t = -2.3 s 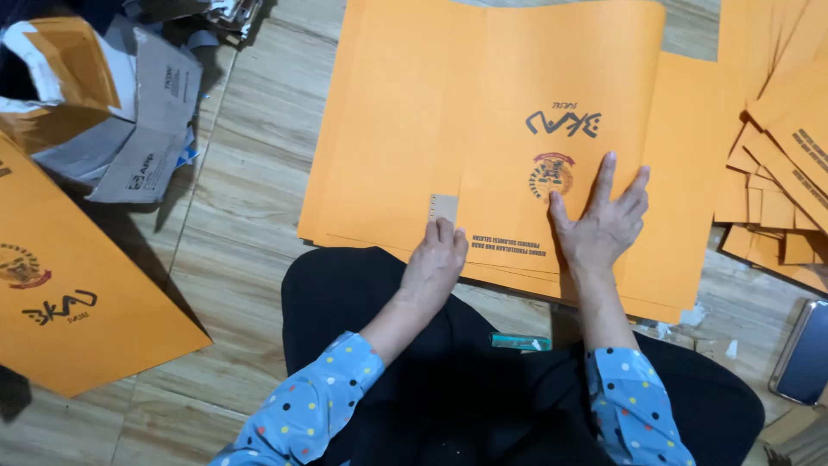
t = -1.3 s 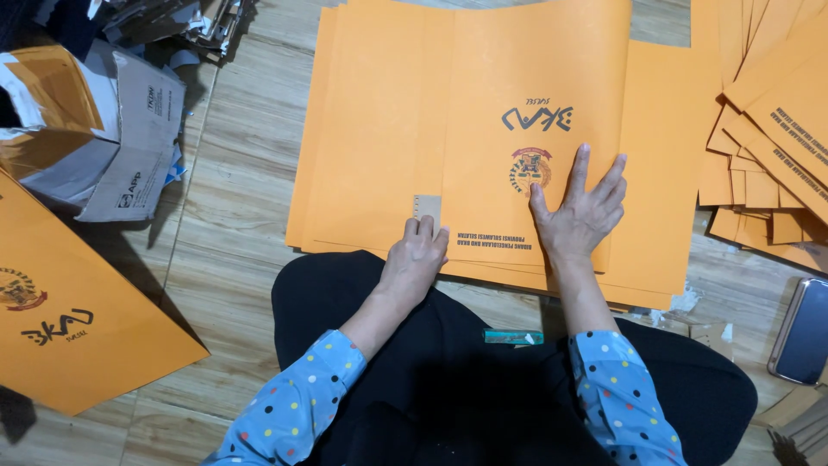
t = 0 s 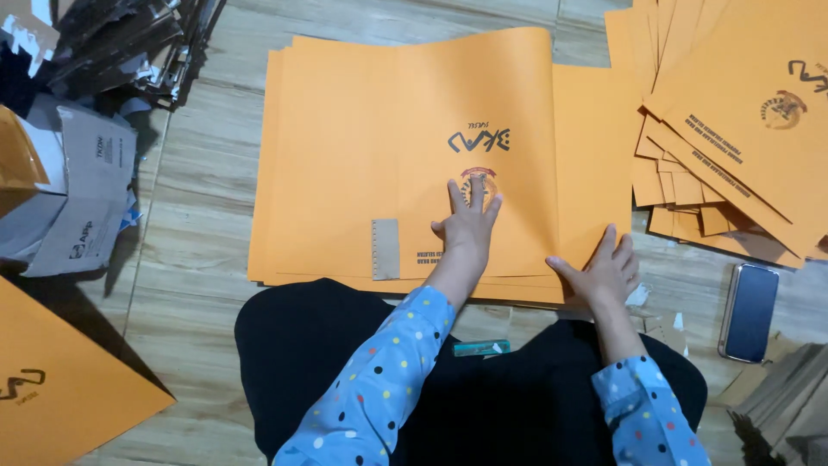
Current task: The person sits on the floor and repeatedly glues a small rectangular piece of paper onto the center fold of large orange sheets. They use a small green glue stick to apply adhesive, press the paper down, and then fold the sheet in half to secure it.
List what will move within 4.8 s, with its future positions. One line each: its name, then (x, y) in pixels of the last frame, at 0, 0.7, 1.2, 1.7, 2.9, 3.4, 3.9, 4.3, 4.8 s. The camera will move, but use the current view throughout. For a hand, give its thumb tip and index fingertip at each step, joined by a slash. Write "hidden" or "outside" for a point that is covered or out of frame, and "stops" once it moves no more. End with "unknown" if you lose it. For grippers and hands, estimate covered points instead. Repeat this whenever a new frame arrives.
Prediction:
orange printed folder sheet: (474, 160) (471, 166) (469, 166) (467, 162) (445, 156) (449, 158) (448, 158) (442, 152) (438, 159)
small green glue stick: (481, 348) (481, 348) (481, 348) (481, 348) (481, 348) (481, 348) (481, 348) (481, 348) (457, 351)
left hand: (457, 244)/(496, 198) (460, 240)/(492, 200) (458, 241)/(491, 202) (471, 229)/(498, 200) (507, 270)/(503, 211) (504, 265)/(504, 204) (504, 265)/(501, 204) (494, 253)/(502, 209) (453, 296)/(445, 293)
right hand: (548, 259)/(613, 226) (543, 99)/(621, 75) (544, 135)/(605, 88) (553, 284)/(604, 224) (523, 187)/(585, 147) (542, 81)/(612, 50) (538, 98)/(605, 69) (497, 288)/(538, 230) (467, 338)/(471, 331)

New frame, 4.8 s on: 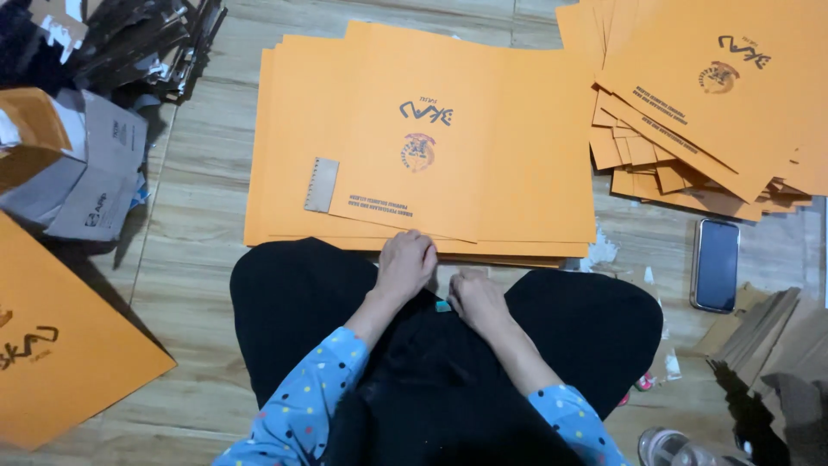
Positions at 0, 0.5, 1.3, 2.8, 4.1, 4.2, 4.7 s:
small green glue stick: (444, 306) (462, 303) (500, 297) (478, 213) (490, 150) (481, 201) (485, 248)
left hand: (437, 251)/(431, 252) (426, 292)/(413, 295) (476, 287)/(476, 283) (453, 210)/(452, 178) (448, 206)/(452, 166) (447, 207)/(451, 167) (449, 212)/(452, 174)
right hand: (453, 296)/(456, 289) (449, 300)/(441, 287) (513, 279)/(531, 259) (479, 221)/(478, 205) (497, 161)/(497, 151) (487, 214)/(485, 204) (492, 259)/(493, 247)

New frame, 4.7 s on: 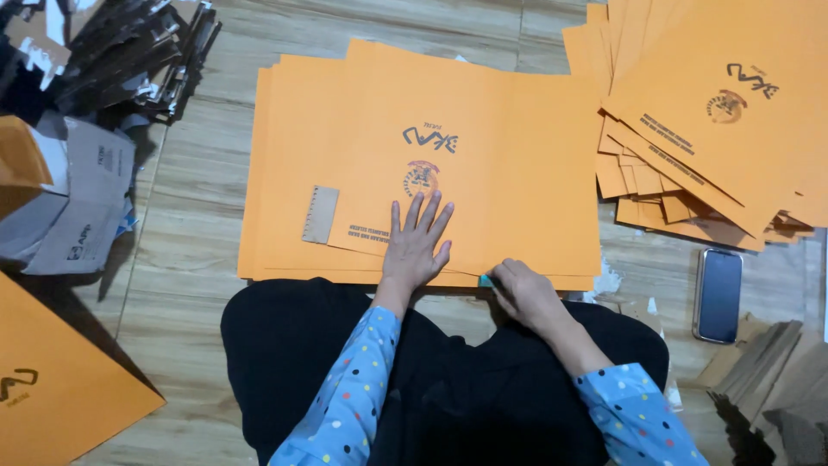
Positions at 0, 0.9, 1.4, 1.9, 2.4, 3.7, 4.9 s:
orange printed folder sheet: (423, 155) (423, 155) (460, 124) (755, 52) (743, 97) stops
small rectangular cardboard piece: (320, 215) (320, 215) (363, 200) (357, 187) (330, 187) (234, 214) (234, 214)
small green glue stick: (486, 280) (533, 255) (533, 255) (533, 255) (530, 242) (454, 330) (454, 330)
left hand: (449, 244)/(453, 205) (455, 246)/(452, 204) (432, 236)/(419, 196) (392, 230)/(380, 191) (328, 216)/(321, 186) (286, 212)/(259, 194) (284, 212)/(257, 194)
right hand: (494, 291)/(494, 279) (478, 257)/(482, 254) (522, 230)/(521, 221) (813, 175)/(824, 184) (515, 247)/(541, 230) (563, 226)/(584, 226) (567, 224)/(597, 222)

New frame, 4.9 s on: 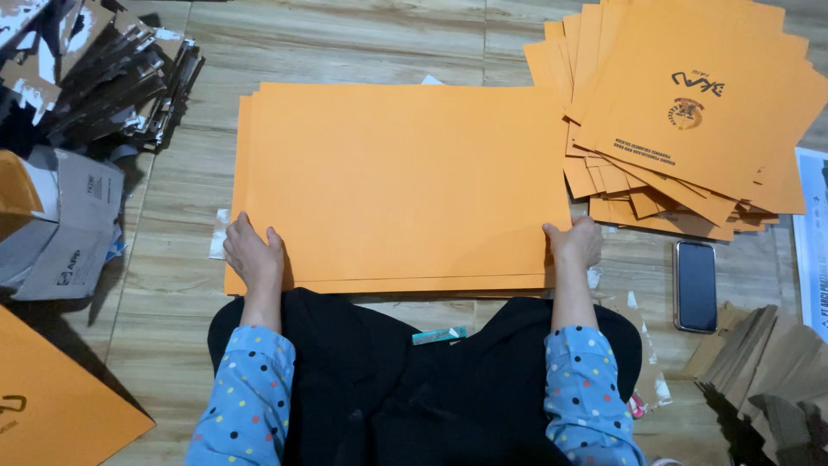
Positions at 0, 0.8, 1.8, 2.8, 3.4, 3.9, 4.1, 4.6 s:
left hand: (270, 231)/(243, 215) (270, 231)/(243, 216) (404, 277)/(401, 248) (396, 264)/(412, 248) (424, 271)/(419, 244) (500, 229)/(493, 214) (504, 230)/(495, 215) (507, 229)/(497, 214)
right hand: (544, 227)/(573, 224) (546, 221)/(568, 218) (550, 223)/(572, 224) (599, 215)/(601, 224) (557, 216)/(561, 185) (478, 260)/(509, 184) (481, 258)/(510, 184) (487, 256)/(509, 184)

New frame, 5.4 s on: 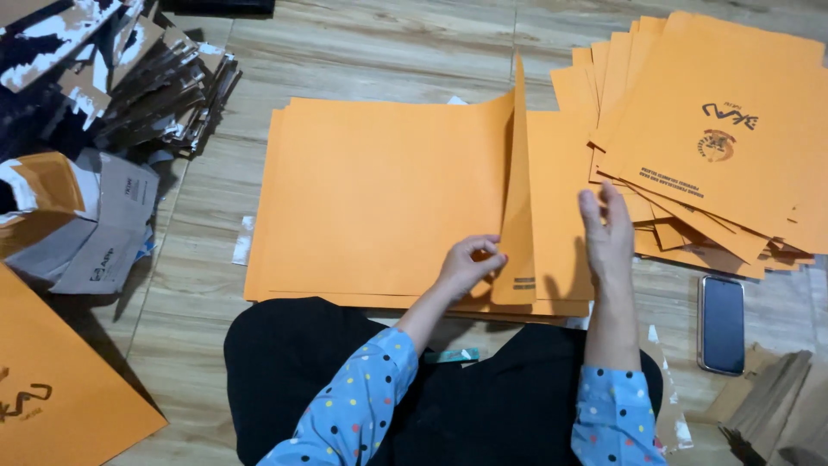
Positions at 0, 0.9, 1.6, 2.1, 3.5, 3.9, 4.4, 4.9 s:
orange printed folder sheet: (427, 197) (485, 79) (498, 120) (505, 89) (497, 188) (452, 174) (436, 173) (445, 172)
left hand: (509, 260)/(501, 256) (274, 136)/(256, 111) (305, 161)/(293, 142) (311, 164)/(300, 147) (369, 239)/(347, 211) (369, 220)/(374, 230) (381, 230)/(377, 231) (378, 222)/(371, 221)
right hand: (572, 195)/(592, 187) (695, 193)/(710, 171) (661, 200)/(677, 185) (655, 206)/(672, 191) (657, 206)/(668, 210) (398, 240)/(404, 239) (394, 232)/(401, 219) (445, 220)/(488, 171)

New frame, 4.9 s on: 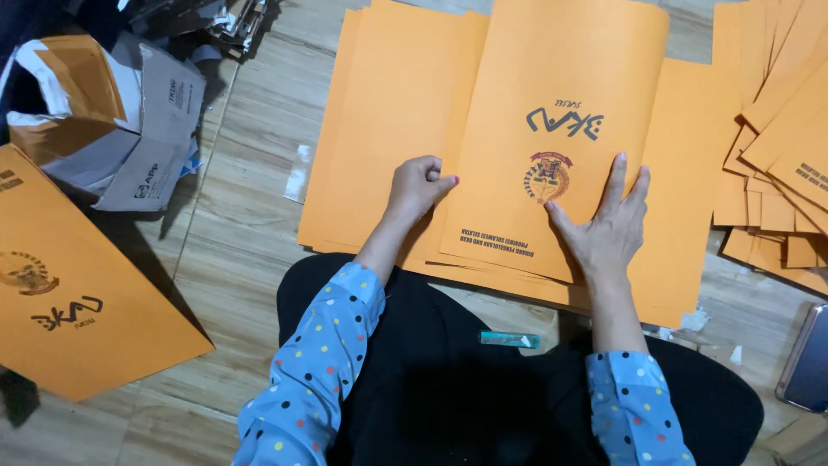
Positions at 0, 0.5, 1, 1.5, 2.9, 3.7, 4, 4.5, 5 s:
small rectangular cardboard piece: (298, 173) (298, 173) (298, 173) (298, 173) (344, 154) (440, 225) (444, 224) (455, 246) (449, 243)
left hand: (451, 182)/(442, 179) (444, 184)/(437, 174) (443, 185)/(437, 175) (424, 175)/(416, 161) (341, 166)/(337, 145) (428, 238)/(445, 232) (437, 234)/(440, 214) (456, 247)/(465, 228) (442, 272)/(457, 210)

